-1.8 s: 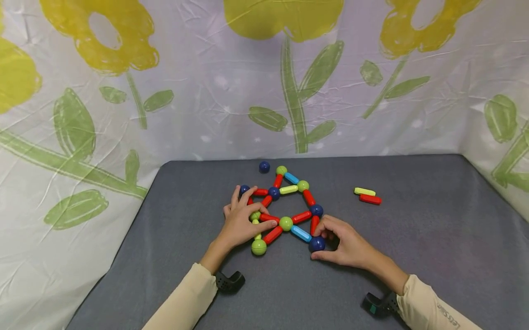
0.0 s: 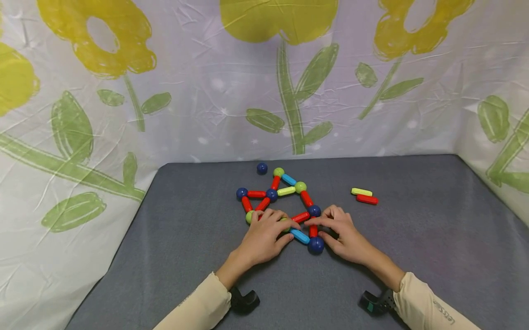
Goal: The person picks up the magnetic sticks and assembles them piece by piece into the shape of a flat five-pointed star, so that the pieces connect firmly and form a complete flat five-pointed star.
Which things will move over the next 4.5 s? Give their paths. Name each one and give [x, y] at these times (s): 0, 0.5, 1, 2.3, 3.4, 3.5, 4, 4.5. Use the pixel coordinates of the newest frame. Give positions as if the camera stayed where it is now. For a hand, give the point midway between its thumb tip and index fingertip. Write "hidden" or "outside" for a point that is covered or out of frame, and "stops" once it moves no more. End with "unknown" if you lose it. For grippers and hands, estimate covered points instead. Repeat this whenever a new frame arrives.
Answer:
magnetic stick-and-ball star assembly: [280, 210] [280, 210] [280, 210] [290, 215] stops
dark blue magnetic ball: [316, 246] [316, 246] [316, 246] [300, 259] [289, 262] stops
yellow-green magnetic stick: [361, 192] [361, 192] [361, 192] [361, 192] [360, 194] [357, 196] [350, 203] [341, 207]
red magnetic stick: [367, 199] [367, 199] [367, 199] [367, 199] [367, 201] [365, 203] [361, 209] [356, 214]
left hand: [291, 231] [291, 230] [291, 230] [273, 222] [268, 222] stops
right hand: [306, 227] [305, 229] [306, 230] [308, 225] [347, 196] [346, 198] [339, 203] [330, 207]

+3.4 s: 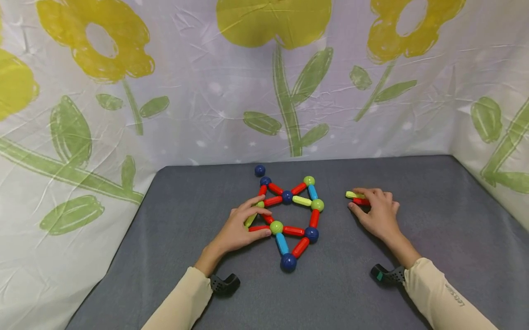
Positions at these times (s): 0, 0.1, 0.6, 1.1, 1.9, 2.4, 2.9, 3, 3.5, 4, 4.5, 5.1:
dark blue magnetic ball: [288, 263] [288, 263] [288, 263] [288, 263] [288, 263] [288, 263] [281, 262] [280, 262] [279, 262] [279, 262] [278, 270] [263, 248]
yellow-green magnetic stick: [356, 195] [354, 197] [347, 204] [338, 208] [332, 211] [332, 211] [329, 211] [328, 211] [327, 211] [327, 211] [330, 218] [334, 228]
red magnetic stick: [363, 202] [361, 204] [358, 210] [352, 214] [350, 217] [346, 222] [329, 232] [328, 233] [326, 235] [323, 235] [327, 247] [315, 245]
left hand: [265, 223] [265, 223] [264, 223] [264, 223] [264, 223] [264, 223] [261, 222] [260, 221] [260, 222] [260, 222] [262, 221] [261, 212]
right hand: [344, 197] [342, 199] [336, 204] [327, 208] [324, 211] [331, 220] [310, 231] [311, 232] [311, 236] [311, 230] [316, 210] [318, 209]

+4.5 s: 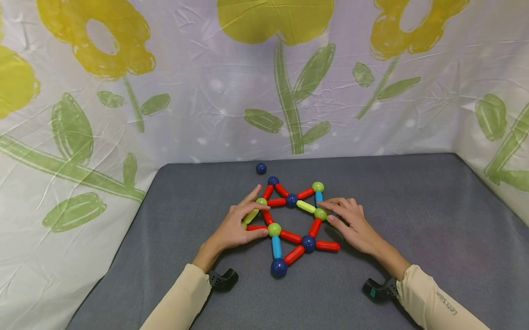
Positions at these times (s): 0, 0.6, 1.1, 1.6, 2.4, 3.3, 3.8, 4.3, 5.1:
magnetic stick-and-ball star assembly: [290, 220] [293, 209] stops
dark blue magnetic ball: [279, 268] [264, 246] [256, 239] [248, 232] stops
yellow-green magnetic stick: [331, 217] [335, 226] [330, 233] [320, 237] [316, 237] stops
red magnetic stick: [328, 246] [316, 244] [306, 245] [301, 246] stops
left hand: [263, 219] [262, 210] [281, 230] [295, 243] [294, 240] [294, 241] [279, 226] [262, 218] [259, 216]
right hand: [318, 208] [319, 208] [315, 216] [311, 231] [308, 235] [307, 234] [309, 226] [309, 225] [312, 215]

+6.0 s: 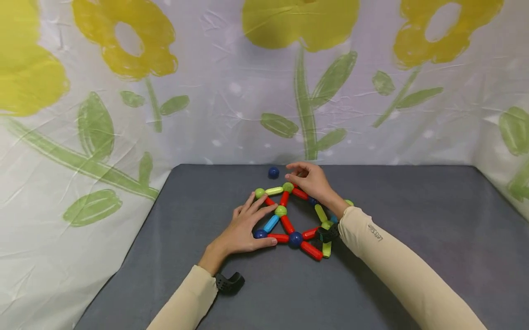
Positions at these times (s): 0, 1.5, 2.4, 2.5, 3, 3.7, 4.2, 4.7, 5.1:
dark blue magnetic ball: [260, 236] [260, 236] [260, 236] [260, 236] [260, 236] [265, 234] [262, 225] [260, 223] [259, 221]
yellow-green magnetic stick: [326, 246] [326, 246] [326, 246] [326, 246] [326, 246] [332, 239] [326, 236] [324, 233] [323, 232]
red magnetic stick: [312, 250] [312, 250] [312, 250] [312, 250] [312, 250] [317, 246] [311, 240] stops
dark blue magnetic ball: [274, 172] [276, 177] [299, 177] [303, 179] [322, 198] [343, 219] [341, 231] [331, 244] [324, 253]
left hand: [271, 220] [271, 221] [271, 219] [272, 219] [272, 220] [275, 218] [271, 213] [293, 227] [303, 237]
right hand: [280, 173] [266, 174] [289, 177] [293, 179] [313, 196] [334, 218] [332, 230] [322, 242] [316, 251]

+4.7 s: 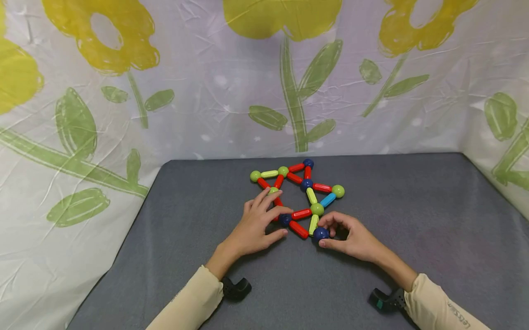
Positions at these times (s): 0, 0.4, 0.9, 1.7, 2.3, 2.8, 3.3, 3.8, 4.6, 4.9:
magnetic stick-and-ball star assembly: [293, 197] [294, 197] [293, 198] [294, 199] [297, 201] [297, 200] [296, 193] [295, 187] [298, 193] [304, 202]
dark blue magnetic ball: [251, 217] [250, 215] [250, 215] [250, 215] [252, 216] [252, 217] [273, 222] [294, 226] [330, 228] [337, 221]
yellow-green magnetic stick: [313, 225] [313, 224] [313, 224] [312, 228] [315, 231] [315, 231] [325, 214] [330, 186] [328, 178] [313, 174]
red magnetic stick: [298, 229] [299, 230] [298, 230] [297, 233] [299, 236] [299, 234] [312, 224] [330, 198] [335, 188] [326, 180]
dark blue magnetic ball: [321, 236] [314, 244] [311, 244] [309, 245] [311, 248] [312, 247] [329, 232] [344, 195] [343, 179] [325, 169]
left hand: [283, 220] [293, 229] [293, 229] [293, 231] [295, 235] [295, 232] [278, 211] [293, 226] [276, 210] [289, 227]
right hand: [312, 233] [306, 242] [303, 243] [306, 228] [305, 233] [301, 235] [316, 227] [333, 204] [320, 211] [331, 206]

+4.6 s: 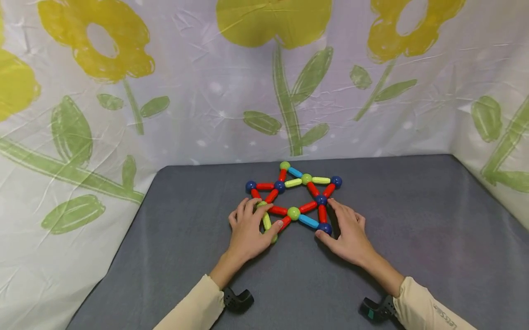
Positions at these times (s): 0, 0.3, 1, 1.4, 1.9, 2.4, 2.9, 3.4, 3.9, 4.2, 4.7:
magnetic stick-and-ball star assembly: [293, 196] [299, 205] [302, 215] [298, 225] [296, 227] [296, 226] [296, 226] [296, 226] [291, 220] [288, 216] [288, 217]
dark blue magnetic ball: [325, 230] [332, 223] [350, 206] hidden hidden hidden hidden [342, 211] [335, 204] stops
yellow-green magnetic stick: [322, 181] [307, 177] [296, 182] [283, 191] [286, 192] [286, 192] [285, 192] [285, 193] [279, 189] stops
red magnetic stick: [329, 191] [320, 182] [311, 183] [297, 191] [300, 192] [300, 191] [300, 192] [299, 193] [294, 188] stops
dark blue magnetic ball: [336, 182] [319, 172] [303, 173] [289, 180] [292, 182] [292, 181] [292, 182] [291, 182] [285, 179] stops
left hand: [272, 213] [285, 230] [273, 215] [272, 227] [273, 229] [270, 228] [268, 227] [245, 211] [244, 212] [242, 207] [242, 207]
right hand: [315, 214] [326, 208] [320, 214] [309, 225] [307, 229] [307, 228] [309, 224] [334, 209] [329, 208] [326, 208] [324, 209]

